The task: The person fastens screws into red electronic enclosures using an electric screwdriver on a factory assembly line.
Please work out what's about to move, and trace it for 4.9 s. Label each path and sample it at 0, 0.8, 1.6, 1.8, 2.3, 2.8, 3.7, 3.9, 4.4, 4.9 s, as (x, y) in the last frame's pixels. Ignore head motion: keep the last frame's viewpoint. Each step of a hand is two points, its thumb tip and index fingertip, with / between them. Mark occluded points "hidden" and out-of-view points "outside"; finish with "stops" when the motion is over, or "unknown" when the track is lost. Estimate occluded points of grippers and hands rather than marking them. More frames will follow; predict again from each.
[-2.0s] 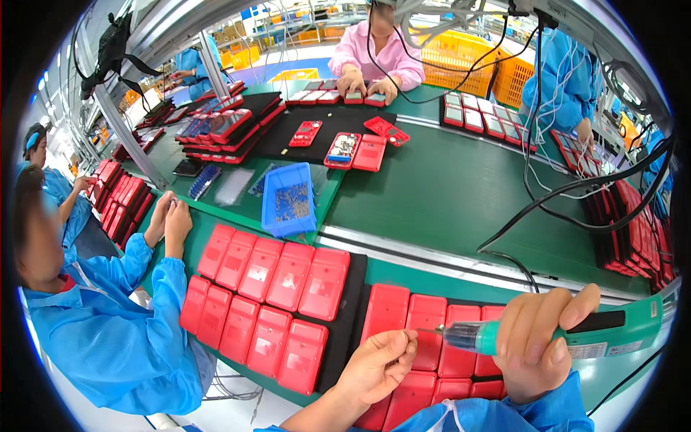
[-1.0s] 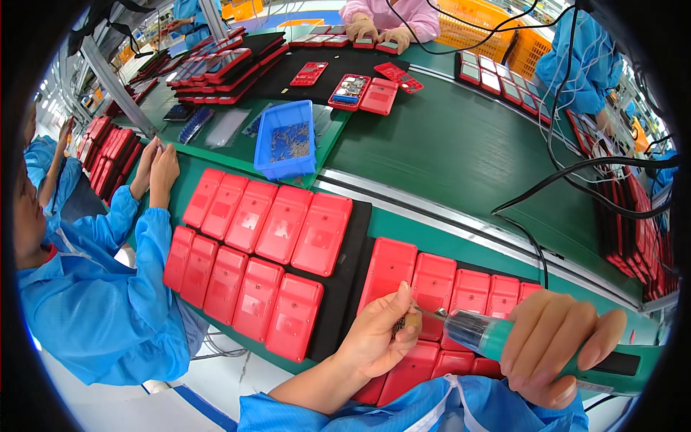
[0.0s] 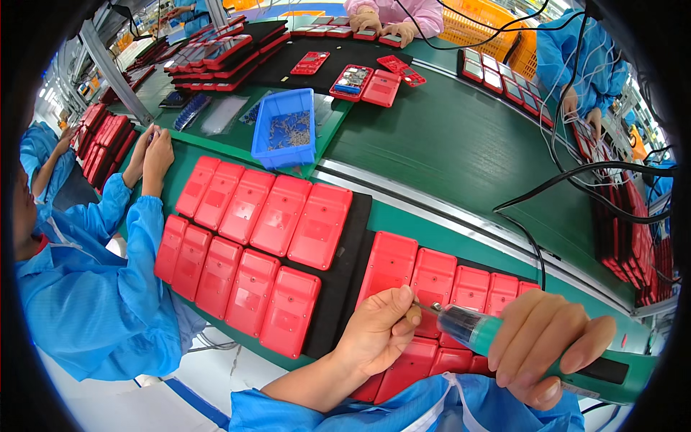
green electric screwdriver: (551, 354) (487, 316) (464, 301) (465, 306) (514, 304) (564, 355) (566, 354) (567, 354) (571, 342) (548, 336)
handful of small screws: (402, 321) (323, 345) (330, 343) (332, 341) hidden hidden hidden hidden hidden (369, 344)
left hand: (396, 286)/(414, 299) (306, 319)/(331, 328) (327, 321)/(344, 314) (324, 312)/(343, 317) (376, 334)/(386, 336) (415, 352)/(415, 343) (412, 349)/(414, 341) (412, 350)/(414, 342) (416, 347)/(414, 328) (371, 317)/(379, 307)
right hand: (547, 396)/(577, 354) (444, 336)/(474, 294) (426, 315)/(459, 276) (402, 306)/(434, 283) (459, 304)/(483, 284) (579, 379)/(594, 345) unknown

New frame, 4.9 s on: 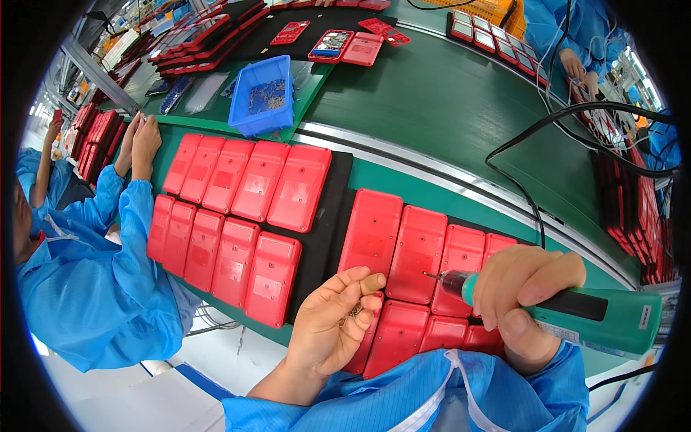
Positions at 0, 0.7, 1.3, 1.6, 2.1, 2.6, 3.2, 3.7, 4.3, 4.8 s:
green electric screwdriver: (548, 308) (535, 289) (588, 329) (593, 364) (593, 376) (586, 328) (576, 320) (570, 307) (586, 316) (597, 388)
handful of small screws: (352, 312) (357, 317) (382, 324) (405, 325) (414, 330) (408, 335) (399, 330) (397, 333) hidden hidden
left hand: (354, 283)/(362, 271) (359, 279)/(383, 278) (386, 284)/(405, 294) (407, 283)/(429, 302) (418, 286)/(436, 317) (412, 307)/(430, 298) (392, 301)/(413, 301) (392, 292)/(420, 306) (455, 349)/(454, 348) (454, 355)/(453, 348)
right hand: (490, 320)/(532, 291) (466, 299)/(495, 275) (569, 347)/(601, 308) (585, 397)/(605, 358) (577, 408)/(602, 374) (538, 328)/(569, 313) (526, 325)/(555, 304) (516, 309)/(538, 294) (537, 320)/(556, 304) (577, 418)/(597, 392)

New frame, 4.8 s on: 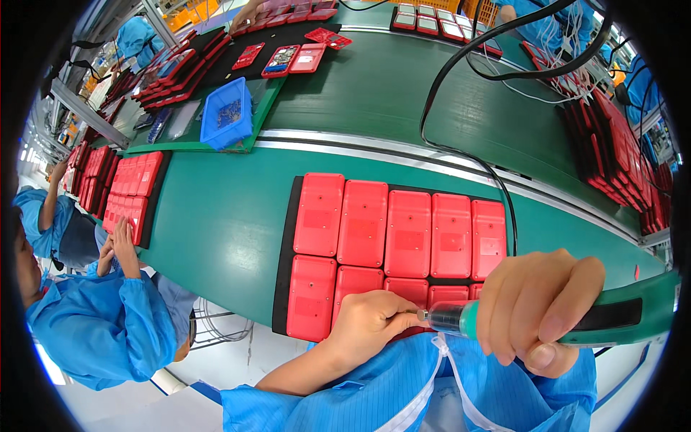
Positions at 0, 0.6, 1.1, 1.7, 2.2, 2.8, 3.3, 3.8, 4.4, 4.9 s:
green electric screwdriver: (556, 318) (571, 329) (573, 277) (560, 260) (558, 234) (600, 272) (604, 310) (610, 311) (600, 268) (591, 256)
handful of small screws: hidden hidden (366, 295) (367, 311) (383, 288) hidden hidden hidden (413, 301) (424, 303)
left hand: (415, 317)/(413, 309) (421, 321)/(417, 313) (369, 275)/(385, 264) (359, 272)/(380, 285) (370, 252)/(398, 262) (442, 311)/(439, 306) (458, 318)/(452, 309) (458, 318)/(457, 302) (409, 282)/(425, 271) (418, 273)/(441, 275)
right hand: (536, 361)/(558, 324) (538, 375)/(558, 345) (517, 287)/(540, 271) (513, 266)/(531, 249) (502, 240)/(522, 225) (595, 290)/(607, 260) (595, 342)/(611, 312) (601, 339)/(612, 310) (561, 266)/(574, 256) (548, 249)/(567, 239)

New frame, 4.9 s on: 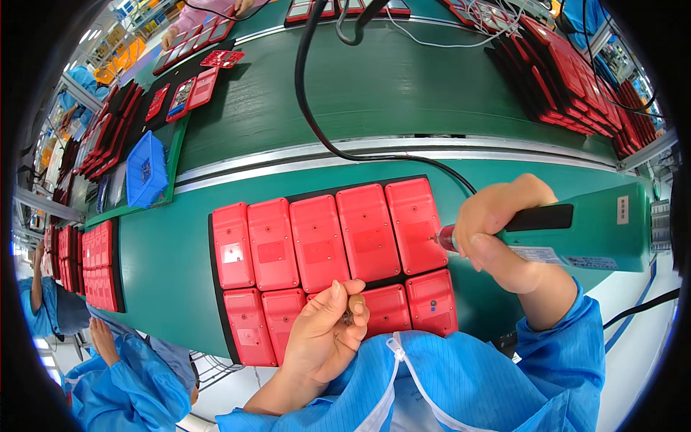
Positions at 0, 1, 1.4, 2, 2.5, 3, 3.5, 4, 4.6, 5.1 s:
green electric screwdriver: (540, 233) (591, 170) (632, 170) (556, 404) (533, 428) outside (545, 428) (544, 425) outside (542, 405)
handful of small screws: (347, 318) (365, 372) (384, 376) (409, 381) (409, 379) (418, 378) (425, 387) (428, 380) (427, 379) (426, 394)
left hand: (333, 287)/(359, 284) (359, 340)/(377, 349) (423, 374)/(428, 385) (407, 350)/(433, 366) (405, 344)/(431, 364) (416, 346)/(440, 356) (430, 355)/(452, 364) (430, 349)/(453, 360) (427, 347)/(452, 362) (442, 369)/(457, 366)
right hand: (472, 236)/(496, 219) (637, 137)/(631, 130) (660, 139)/(651, 129) (560, 420)/(578, 391) outside outside outside/(565, 420) outside/(562, 422) outside (511, 406)/(533, 399)

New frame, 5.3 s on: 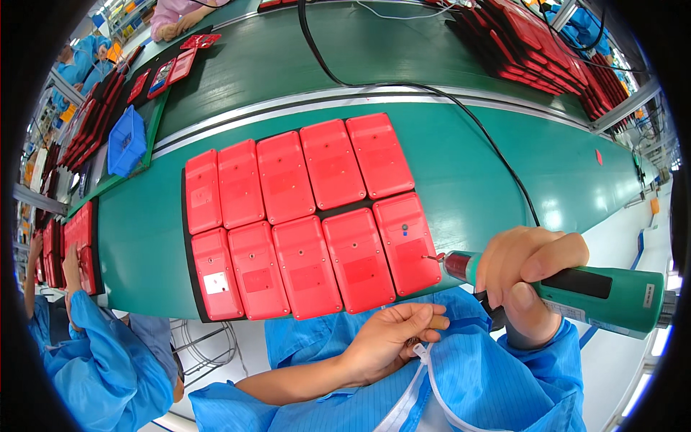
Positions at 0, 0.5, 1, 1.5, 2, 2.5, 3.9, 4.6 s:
green electric screwdriver: (551, 287) (543, 283) (534, 275) (548, 266) (553, 349) (548, 352) (503, 329) (528, 358)
handful of small screws: (411, 342) (407, 337) (400, 335) (377, 330) (373, 326) (375, 333) (357, 337) (364, 341)
left hand: (426, 306)/(441, 310) (421, 298)/(438, 312) (411, 296)/(430, 308) (375, 294)/(396, 309) (369, 285)/(392, 302) (377, 292)/(394, 315) (352, 303)/(384, 299) (363, 301)/(390, 309)
right hand: (502, 291)/(535, 268) (485, 292)/(515, 266) (476, 282)/(508, 262) (486, 267)/(506, 251) (543, 377)/(571, 344) (526, 382)/(554, 351) (539, 365)/(567, 305) (528, 400)/(558, 368)

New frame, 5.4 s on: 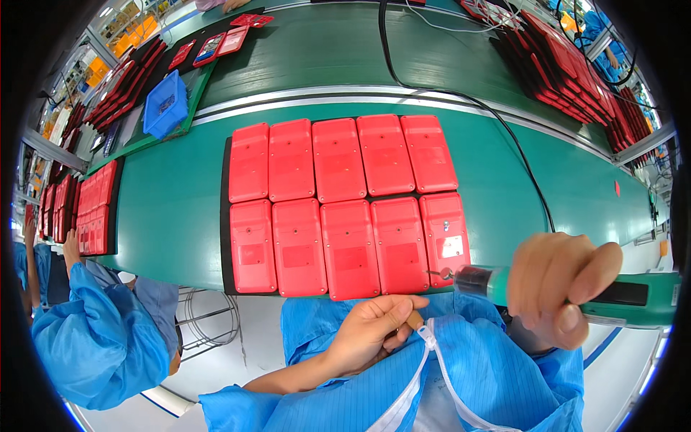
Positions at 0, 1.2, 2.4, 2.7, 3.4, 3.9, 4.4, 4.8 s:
green electric screwdriver: (567, 294) (522, 262) (501, 353) (493, 361) (480, 328) (442, 323) (436, 320) (443, 258)
handful of small screws: (391, 334) (365, 334) (357, 325) (357, 328) (359, 327) (344, 336) (347, 336) hidden
left hand: (405, 298)/(427, 305) (370, 302)/(390, 304) (352, 285)/(372, 303) (350, 284)/(374, 304) (352, 296)/(379, 302) (339, 309)/(363, 312) (342, 310)/(363, 307) (328, 311)/(358, 318)
right hand: (560, 329)/(584, 292) (458, 270)/(489, 253) (465, 394)/(498, 370) (455, 397)/(492, 373) (455, 352)/(486, 321) (394, 330)/(416, 314) (386, 329)/(404, 312) (376, 279)/(387, 259)

